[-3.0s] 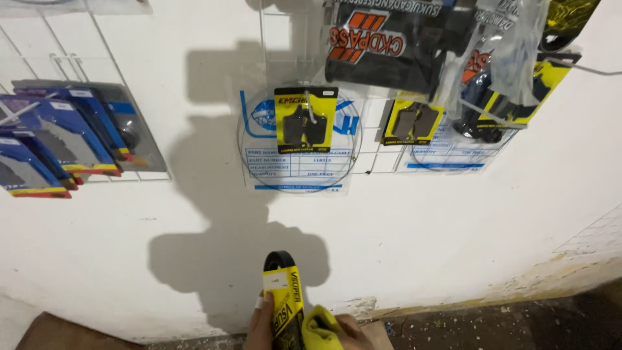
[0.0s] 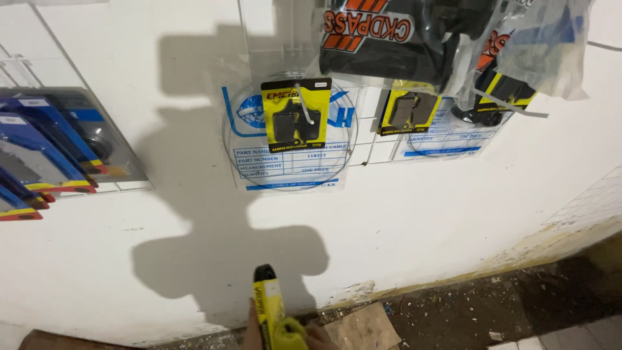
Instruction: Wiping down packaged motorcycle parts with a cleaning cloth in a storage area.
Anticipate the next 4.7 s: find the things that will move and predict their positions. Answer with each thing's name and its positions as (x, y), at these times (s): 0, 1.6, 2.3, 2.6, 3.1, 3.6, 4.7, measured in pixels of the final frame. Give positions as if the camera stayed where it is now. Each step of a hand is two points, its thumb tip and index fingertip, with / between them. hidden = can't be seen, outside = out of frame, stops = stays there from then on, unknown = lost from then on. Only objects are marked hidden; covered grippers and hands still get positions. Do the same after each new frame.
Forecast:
scooter belt in yellow sleeve: hidden hidden (275, 310) (284, 302) (290, 305) (285, 322) (283, 325)
yellow cleaning cloth: (290, 335) (309, 316) (321, 311) outside (300, 339) (306, 318) (304, 321)
right hand: (306, 334)/(299, 307) (306, 330)/(299, 303) (322, 316)/(327, 282) outside/(299, 344) outside/(307, 325) (310, 336)/(304, 309) (309, 335)/(306, 309)

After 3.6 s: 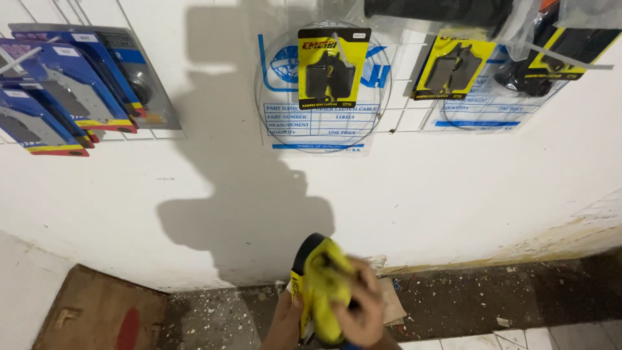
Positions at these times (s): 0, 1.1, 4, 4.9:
scooter belt in yellow sleeve: (301, 287) (299, 289) (320, 277) (322, 288)
yellow cleaning cloth: (328, 284) (324, 287) (340, 318) (349, 280)
left hand: (298, 298)/(303, 284) (298, 300)/(304, 286) (299, 298)/(319, 278) (310, 295)/(326, 283)
right hand: (329, 302)/(326, 276) (328, 300)/(327, 276) (344, 317)/(344, 311) (354, 287)/(351, 257)

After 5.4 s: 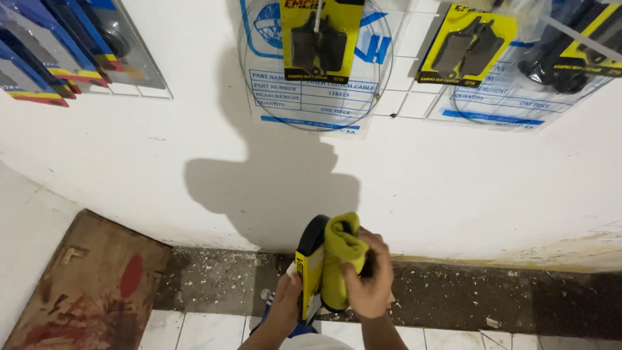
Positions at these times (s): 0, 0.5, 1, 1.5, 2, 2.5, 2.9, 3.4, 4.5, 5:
scooter belt in yellow sleeve: (309, 272) (313, 271) (310, 262) (312, 280) (321, 291) (306, 271) (296, 253) (312, 286) (303, 268) (325, 287)
yellow cleaning cloth: (341, 255) (340, 260) (342, 281) (352, 254) (344, 248) (347, 270) (318, 296) (353, 257) (346, 265) (341, 240)
left hand: (294, 276)/(310, 269) (302, 273)/(319, 265) (316, 287)/(310, 245) (323, 309)/(317, 267) (327, 327)/(328, 281) (318, 298)/(312, 257) (300, 287)/(298, 248) (317, 319)/(319, 274) (311, 295)/(311, 253) (326, 328)/(336, 280)
right hand: (342, 260)/(356, 235) (343, 269)/(347, 240) (345, 289)/(343, 273) (357, 258)/(351, 238) (351, 255)/(336, 236) (351, 276)/(346, 263) (328, 302)/(319, 294) (355, 255)/(348, 240) (345, 268)/(342, 251) (347, 250)/(339, 233)

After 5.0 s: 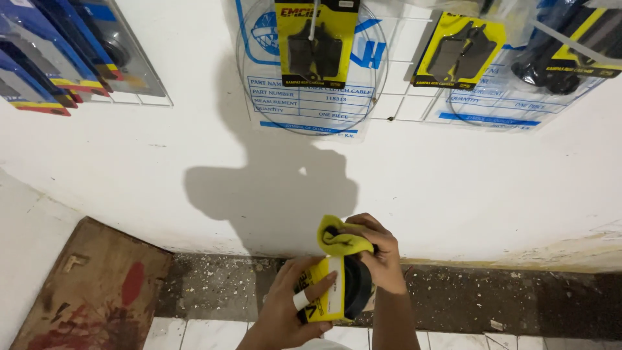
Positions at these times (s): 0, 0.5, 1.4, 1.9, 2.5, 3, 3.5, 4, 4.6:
scooter belt in yellow sleeve: (328, 288) (318, 280) (303, 255) (303, 267) (319, 293) (325, 295) (304, 268) (297, 259) (321, 297)
yellow cleaning cloth: (343, 240) (355, 254) (321, 296) (350, 286) (361, 260) (346, 245) (340, 268) (325, 301) (336, 255)
left hand: (331, 329)/(340, 280) (328, 306)/(327, 265) (309, 285)/(304, 247) (318, 295)/(308, 255) (324, 328)/(329, 282) (329, 332)/(332, 283) (318, 296)/(311, 255) (303, 291)/(297, 249) (328, 332)/(330, 286)
right hand: (350, 250)/(341, 233) (360, 260)/(357, 243) (322, 305)/(321, 303) (354, 293)/(343, 275) (365, 251)/(357, 239) (355, 252)/(349, 235) (347, 277)/(344, 272) (324, 309)/(325, 297) (346, 256)/(340, 246)

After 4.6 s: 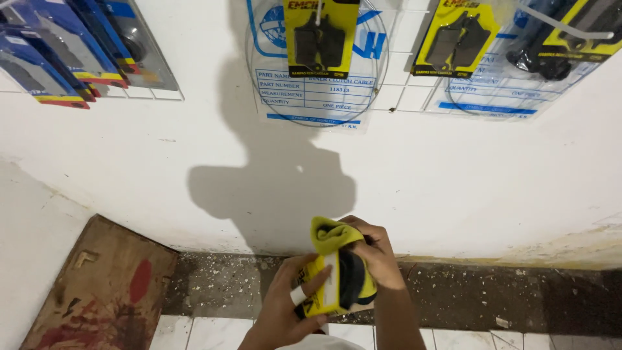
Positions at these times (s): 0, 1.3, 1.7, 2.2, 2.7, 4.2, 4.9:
scooter belt in yellow sleeve: (326, 284) (306, 262) (305, 273) (307, 270) (296, 260) (294, 234) (302, 254)
yellow cleaning cloth: (340, 243) (312, 295) (331, 247) (335, 237) (321, 250) (301, 256) (322, 247)
left hand: (332, 318)/(334, 272) (278, 264)/(309, 263) (280, 263)/(311, 260) (281, 262)/(310, 259) (280, 262)/(305, 253) (277, 252)/(302, 244) (291, 264)/(309, 258)
right hand: (349, 244)/(343, 234) (323, 310)/(315, 299) (330, 261)/(337, 245) (337, 252)/(333, 231) (328, 265)/(314, 242) (310, 275)/(307, 257) (325, 268)/(319, 236)

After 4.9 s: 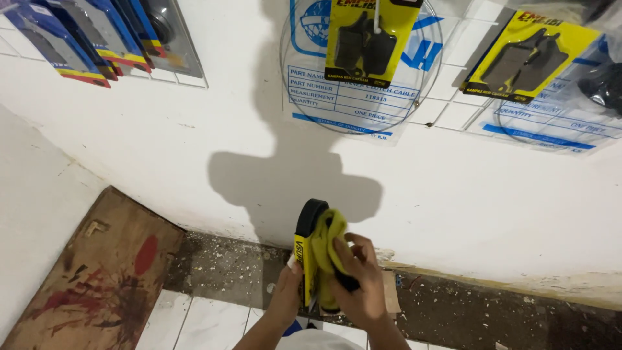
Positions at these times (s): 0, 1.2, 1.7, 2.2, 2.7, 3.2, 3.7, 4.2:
scooter belt in yellow sleeve: (306, 257) (293, 247) (290, 244) (280, 244) (280, 249) (283, 250) (297, 249) (306, 255)
yellow cleaning cloth: (329, 257) (314, 281) (318, 283) (309, 279) (313, 286) (316, 285) (312, 290) (338, 260)
left hand: (294, 266)/(313, 262) (275, 260)/(299, 252) (269, 254)/(295, 240) (271, 267)/(278, 243) (262, 263)/(286, 252) (263, 264)/(291, 251) (278, 268)/(303, 258) (281, 261)/(310, 257)
right hand: (330, 278)/(328, 246) (320, 306)/(311, 278) (325, 305)/(311, 281) (321, 307)/(303, 278) (318, 309)/(305, 278) (323, 307)/(311, 281) (319, 308)/(315, 299) (338, 285)/(338, 255)

